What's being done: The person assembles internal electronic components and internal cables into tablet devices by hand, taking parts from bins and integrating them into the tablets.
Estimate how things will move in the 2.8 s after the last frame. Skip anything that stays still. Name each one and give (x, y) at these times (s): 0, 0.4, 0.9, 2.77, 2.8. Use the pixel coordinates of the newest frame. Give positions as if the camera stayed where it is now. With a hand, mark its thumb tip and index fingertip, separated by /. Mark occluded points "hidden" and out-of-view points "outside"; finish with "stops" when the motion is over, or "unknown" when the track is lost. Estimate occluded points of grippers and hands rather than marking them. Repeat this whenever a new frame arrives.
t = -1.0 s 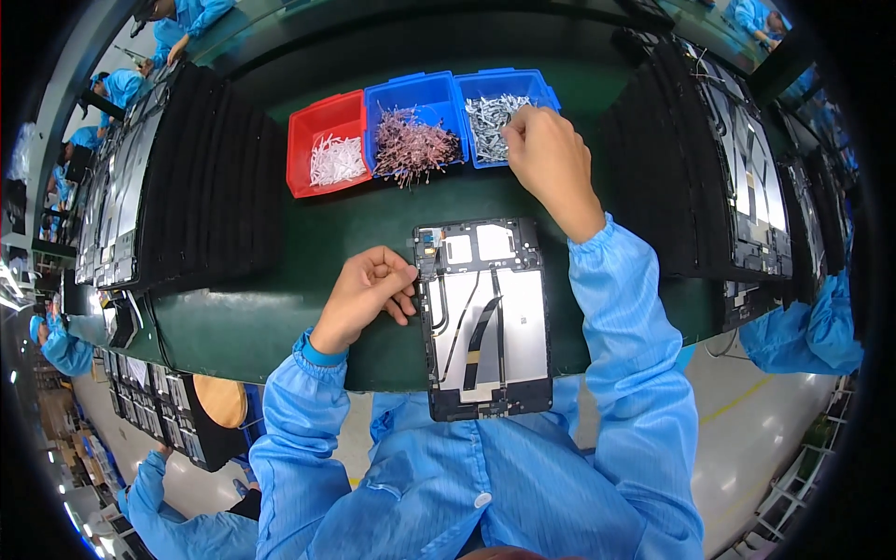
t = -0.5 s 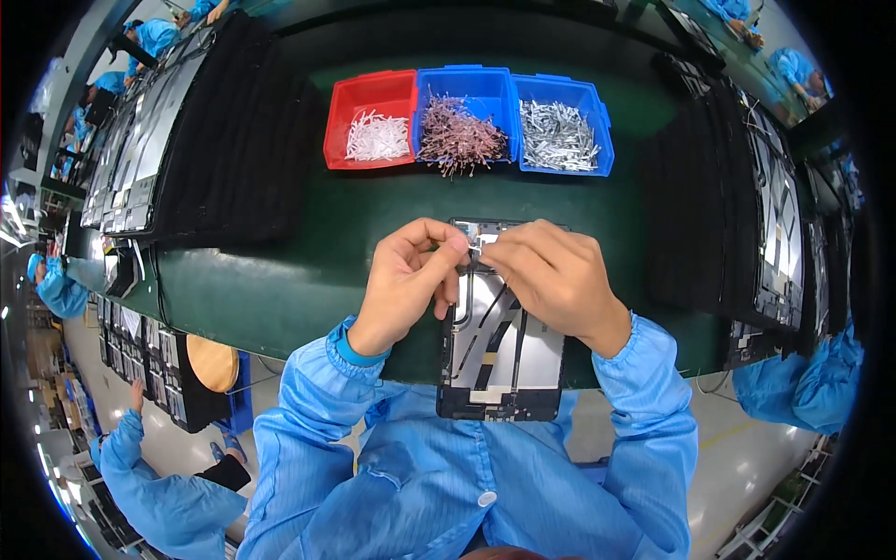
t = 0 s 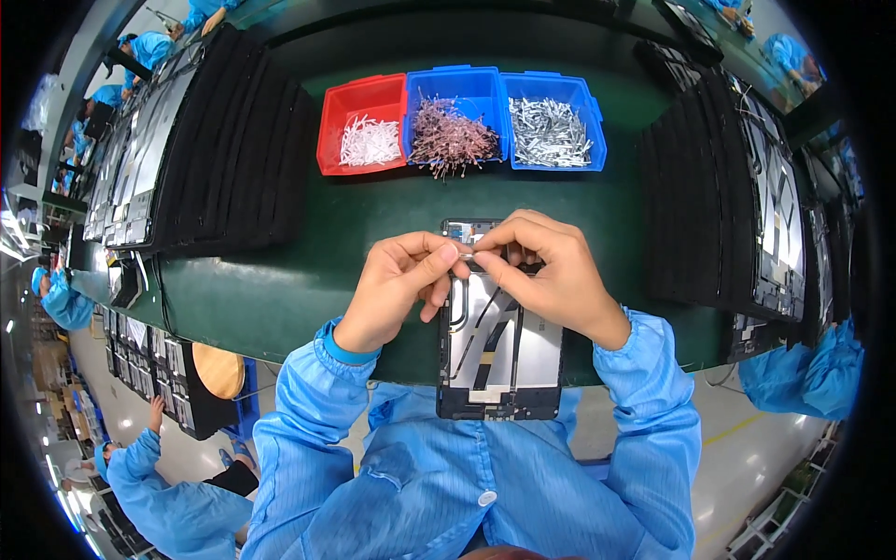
open tablet chassis with cables: (501, 322) (501, 322) (501, 322) (466, 235) (466, 235)
small silver button strip: (470, 256) (506, 264) (545, 273) (495, 335) (495, 334)
thin pale strip: hidden (424, 189) (401, 245) stops
left hand: (450, 246)/(463, 254) (399, 183)/(411, 188) (420, 293)/(415, 264) (468, 294)/(449, 250) (467, 294)/(447, 250)
right hand: (487, 260)/(486, 248) (507, 236)/(510, 228) (550, 267)/(552, 267) (503, 336)/(510, 328) (503, 334)/(511, 327)

